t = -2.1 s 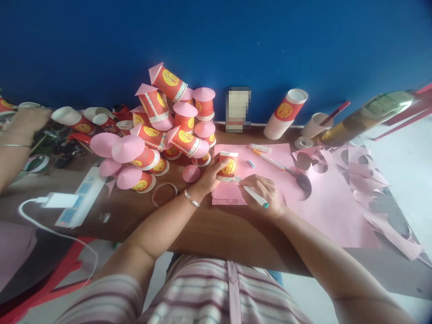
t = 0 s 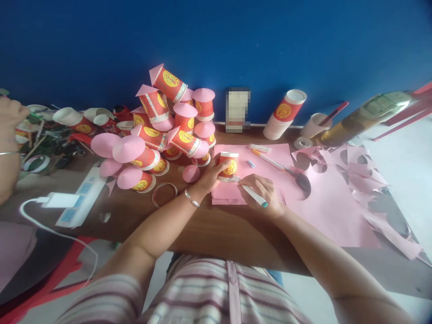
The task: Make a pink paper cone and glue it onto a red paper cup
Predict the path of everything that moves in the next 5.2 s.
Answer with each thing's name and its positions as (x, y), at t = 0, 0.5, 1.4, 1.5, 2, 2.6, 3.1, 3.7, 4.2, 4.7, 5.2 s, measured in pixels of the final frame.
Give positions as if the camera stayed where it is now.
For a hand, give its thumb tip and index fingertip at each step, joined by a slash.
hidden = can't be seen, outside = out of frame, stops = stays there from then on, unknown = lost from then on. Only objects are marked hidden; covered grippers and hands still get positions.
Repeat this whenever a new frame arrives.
red paper cup with yellow emblem: (228, 167) (227, 166) (228, 164) (228, 165) (231, 163) (232, 163) (235, 160) (234, 163) (235, 160) stops
white marker with teal end: (254, 194) (255, 197) (248, 179) (248, 179) (250, 181) (251, 180) (254, 177) (255, 178) (253, 180) (254, 179) (258, 179)
left hand: (230, 161)/(230, 159) (229, 159)/(230, 159) (225, 158)/(231, 157) (225, 158)/(232, 157) (225, 155)/(227, 159) (227, 157)/(233, 157) (242, 177)/(244, 160) (240, 176)/(246, 164) (234, 168)/(238, 156) (240, 171)/(243, 159) (238, 170)/(240, 157)
right hand: (242, 186)/(238, 186) (243, 187)/(239, 187) (243, 179)/(238, 176) (244, 179)/(238, 177) (246, 180)/(238, 176) (244, 178)/(238, 174) (249, 176)/(242, 173) (250, 177)/(243, 173) (246, 177)/(242, 175) (247, 177)/(242, 173) (249, 176)/(246, 170)

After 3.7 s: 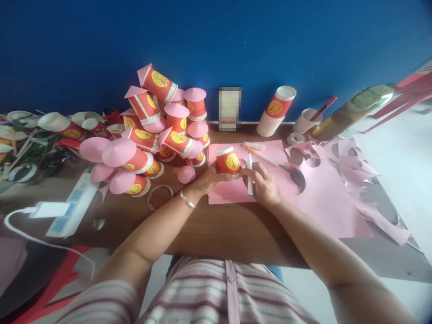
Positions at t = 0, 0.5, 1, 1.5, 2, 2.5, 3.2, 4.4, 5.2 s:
white marker with teal end: (250, 176) (248, 177) (248, 177) (252, 177) (255, 180) (257, 181) (258, 187) stops
left hand: (234, 174)/(239, 162) (228, 167)/(232, 154) (234, 169)/(237, 158) (232, 168)/(234, 156) (234, 167)/(229, 156) (238, 172)/(229, 158) stops
right hand: (245, 175)/(237, 171) (241, 175)/(237, 174) (241, 175)/(236, 172) (243, 174)/(240, 169) (244, 175)/(239, 161) (246, 175)/(241, 164) (245, 177)/(242, 175) stops

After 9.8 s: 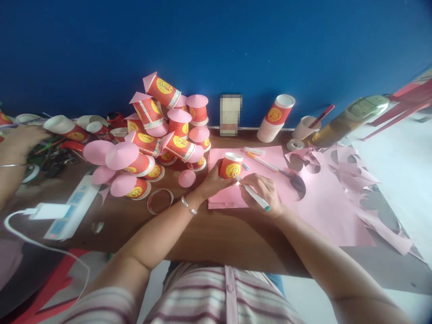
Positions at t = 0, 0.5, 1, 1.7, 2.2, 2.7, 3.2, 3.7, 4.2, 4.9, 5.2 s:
white marker with teal end: (256, 196) (254, 194) (253, 197) (252, 196) (255, 194) (259, 192) (257, 181) (253, 175) (247, 185) (250, 186) (255, 195)
left hand: (239, 178)/(232, 166) (240, 179)/(232, 165) (240, 180)/(232, 165) (242, 181)/(233, 165) (240, 180)/(233, 165) (241, 179)/(233, 166) (236, 175)/(232, 163) (226, 167)/(229, 157) (232, 171)/(232, 164) (234, 174)/(233, 163) (237, 177)/(234, 165)
right hand: (243, 184)/(240, 185) (243, 183)/(238, 182) (241, 186)/(236, 185) (241, 186)/(236, 183) (243, 184)/(237, 180) (247, 181)/(243, 180) (249, 176)/(243, 170) (244, 177)/(241, 169) (245, 181)/(234, 177) (244, 182)/(234, 172) (245, 185)/(240, 175)

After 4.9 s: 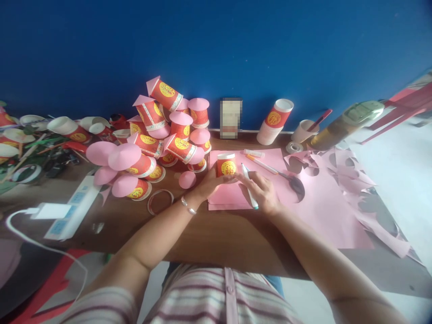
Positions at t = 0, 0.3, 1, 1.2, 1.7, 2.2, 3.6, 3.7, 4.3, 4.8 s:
white marker with teal end: (250, 187) (255, 197) (254, 195) (253, 194) (253, 193) (255, 194) (256, 194) (256, 194) (260, 193) (259, 192)
left hand: (234, 176)/(233, 165) (237, 178)/(234, 167) (238, 182)/(235, 169) stops
right hand: (244, 183)/(235, 173) (245, 186)/(240, 177) (243, 186)/(239, 182) (242, 186)/(240, 183) (243, 185)/(240, 181) (246, 184)/(242, 184) (244, 184)/(241, 183) (244, 185)/(241, 183) (246, 183)/(244, 182) (248, 182)/(244, 181)

